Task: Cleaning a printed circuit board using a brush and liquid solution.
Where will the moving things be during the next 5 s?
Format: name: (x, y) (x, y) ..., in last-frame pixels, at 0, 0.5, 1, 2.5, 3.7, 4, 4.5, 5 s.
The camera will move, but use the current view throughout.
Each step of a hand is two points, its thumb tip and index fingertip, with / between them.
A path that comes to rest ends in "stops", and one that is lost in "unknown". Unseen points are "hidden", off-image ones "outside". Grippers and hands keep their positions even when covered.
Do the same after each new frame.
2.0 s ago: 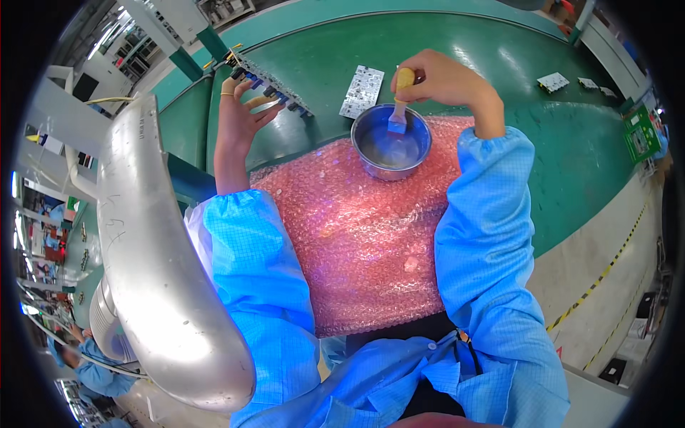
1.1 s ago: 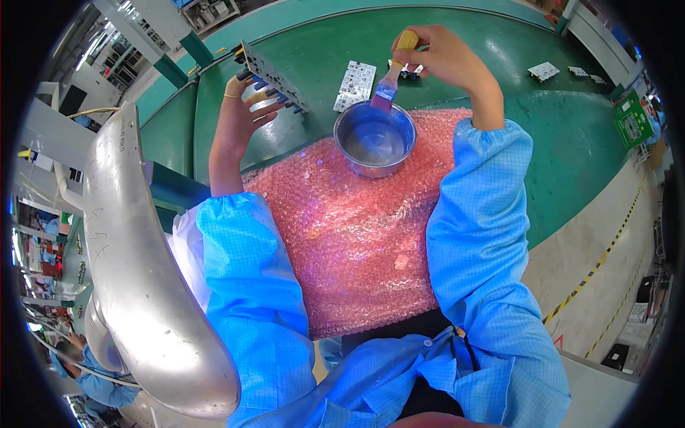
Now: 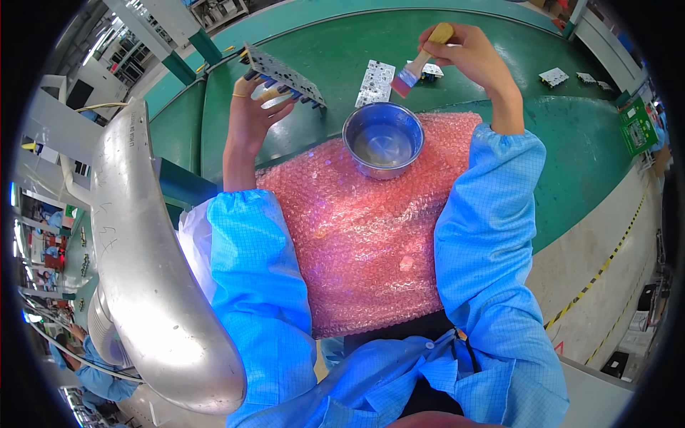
flat brush with yellow handle: (422, 60) (356, 12) (325, 44) (333, 19) (431, 22) (385, 39) (389, 24) (362, 34)
long white circuit board: (284, 75) (309, 52) (313, 58) (307, 67) (289, 49) (271, 50) (284, 50) (297, 50)
left hand: (251, 74)/(272, 75) (253, 65)/(299, 47) (266, 69)/(312, 46) (258, 75)/(305, 54) (213, 78)/(272, 43) (211, 75)/(261, 44) (220, 72)/(271, 44) (237, 69)/(285, 47)
right hand: (425, 46)/(421, 43) outside (362, 17)/(349, 14) (382, 2)/outside (445, 17)/(442, 10) (405, 41)/(397, 29) (395, 34)/(388, 21) (378, 37)/(372, 23)

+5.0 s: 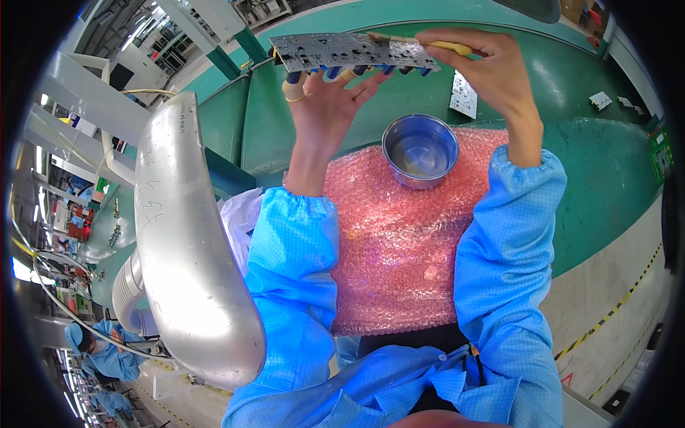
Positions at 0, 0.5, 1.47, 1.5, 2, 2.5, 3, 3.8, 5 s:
flat brush with yellow handle: (418, 42) (424, 46) (390, 39) (397, 45) (408, 57) (426, 39) (483, 34) (474, 39) (465, 51)
long white circuit board: (353, 52) (339, 52) (367, 60) (364, 60) (358, 55) (358, 50) (328, 48) (437, 94) (437, 94)
left hand: (288, 67)/(338, 48) (294, 66)/(331, 48) (327, 64)/(358, 52) (324, 63)/(354, 50) (323, 61)/(350, 50) (303, 60)/(346, 39) (260, 69)/(309, 45) (340, 78)/(347, 62) (516, 355)/(592, 294)
right hand: (435, 46)/(429, 32) (431, 54)/(422, 36) (426, 43)/(418, 23) (427, 49)/(418, 29) (435, 61)/(422, 41) (457, 23)/(445, 19) (500, 28)/(499, 27) (480, 34)/(481, 25) (470, 45)/(470, 37)

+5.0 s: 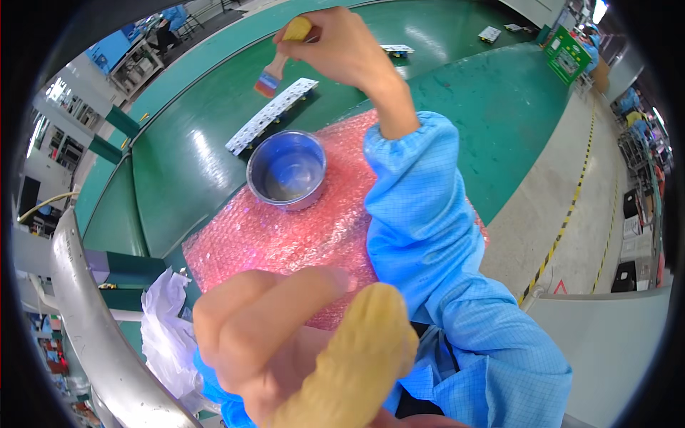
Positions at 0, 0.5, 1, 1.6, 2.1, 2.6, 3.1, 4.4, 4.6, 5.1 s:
flat brush with yellow handle: (280, 59) (274, 62) (280, 57) (255, 78) (228, 89) (242, 73) (234, 85) (217, 111) (216, 114) (217, 118)
left hand: (391, 380)/(417, 332) (375, 327)/(421, 408) (390, 326)/(361, 285) (252, 165)/(236, 113) (265, 181)/(252, 135) (264, 201)/(252, 145) (202, 234)/(218, 163) (129, 284)/(132, 268) (128, 281)/(138, 269) (95, 243)/(110, 194)
right hand: (282, 49)/(283, 41) (282, 50)/(282, 40) (279, 46)/(279, 37) (255, 68)/(254, 57) (225, 83)/(222, 75) (242, 65)/(238, 60) (233, 76)/(232, 70) (206, 101)/(205, 93) (206, 102)/(204, 94) (206, 107)/(204, 99)

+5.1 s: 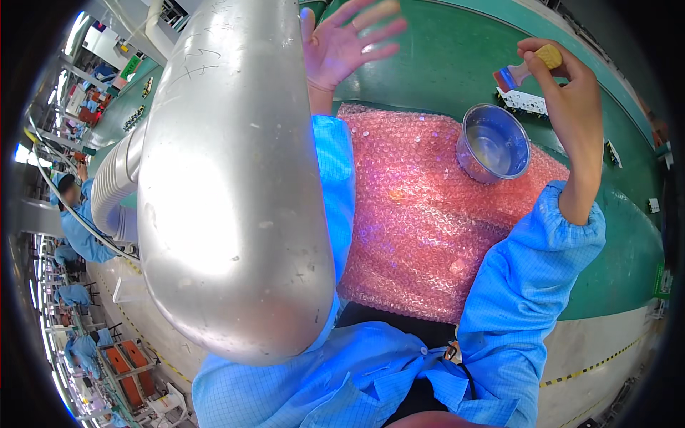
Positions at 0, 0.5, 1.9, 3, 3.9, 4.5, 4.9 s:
flat brush with yellow handle: (526, 70) (527, 69) (536, 83) (530, 78) (496, 70) (499, 81) (529, 77)
left hand: (300, 19)/(368, 3) (276, 11)/outside (348, 36)/(368, 24) (262, 8)/outside outside outside outside
right hand: (531, 57)/(526, 47) (532, 57)/(527, 46) (539, 66)/(534, 57) (535, 60)/(529, 54) (499, 53)/(496, 50) (496, 74)/(481, 66) (534, 62)/(521, 53)

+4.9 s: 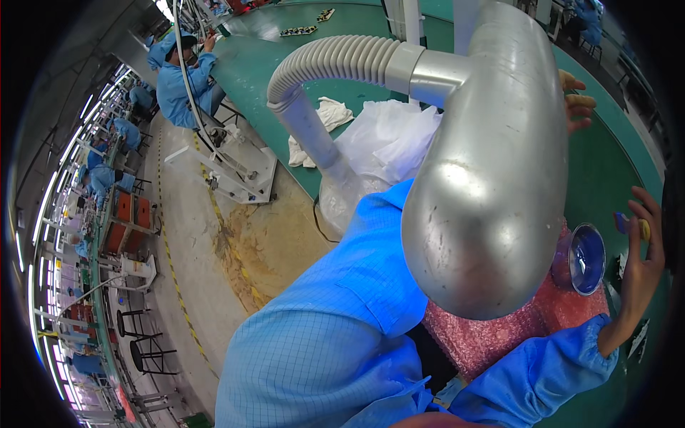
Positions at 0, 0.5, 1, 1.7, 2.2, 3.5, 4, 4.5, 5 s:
flat brush with yellow handle: (632, 226) (630, 236) (639, 270) (636, 280) (637, 284) (624, 262) (623, 254) (613, 246) (596, 248)
long white circuit board: hidden hidden (478, 91) hidden hidden (536, 146) (573, 125) (601, 118) (617, 130)
left hand: (563, 76)/(578, 84) (556, 112)/(558, 112) (560, 139)/(557, 129) (481, 94)/(476, 86) (518, 102)/(516, 97) (551, 165)/(532, 135) (568, 165)/(571, 136) (591, 168)/(601, 141) (606, 152)/(601, 115)
right hand: (639, 218)/(635, 206) (635, 228)/(634, 218) (644, 266)/(644, 254) (647, 273)/(647, 260) (647, 276)/(647, 264) (631, 254)/(631, 240) (630, 251)/(631, 237) (620, 243)/(623, 238) (604, 243)/(606, 242)

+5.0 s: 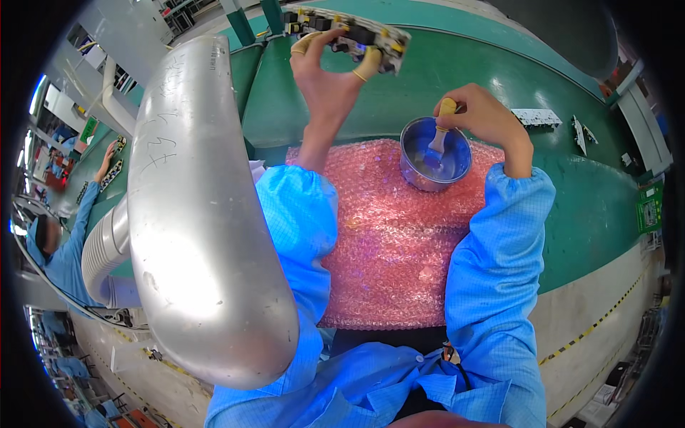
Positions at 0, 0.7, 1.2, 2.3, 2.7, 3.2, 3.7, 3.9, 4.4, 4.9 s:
flat brush with yellow handle: (441, 133) (458, 111) (456, 93) (487, 71) (432, 33) (441, 48) (472, 59) (505, 71) (438, 32) (481, 60)
long white circuit board: (347, 34) (306, 30) (320, 28) (357, 29) (412, 45) (406, 42) (392, 45) (398, 44) (428, 64) (415, 58)
left hand: (373, 56)/(343, 33) (318, 29)/(337, 26) (300, 32)/(325, 23) (297, 34)/(345, 31) (356, 44)/(393, 41) (348, 41)/(385, 37) (308, 42)/(369, 36) (314, 45)/(364, 31) (371, 52)/(409, 54) (344, 47)/(391, 45)
right hand: (444, 122)/(446, 119) (467, 84)/(469, 85) (476, 78)/(476, 77) (506, 63)/(499, 59) (486, 37)/(473, 26) (472, 42)/(463, 38) (503, 55)/(498, 51) (523, 65)/(519, 62) (489, 39)/(476, 36) (507, 60)/(502, 55)

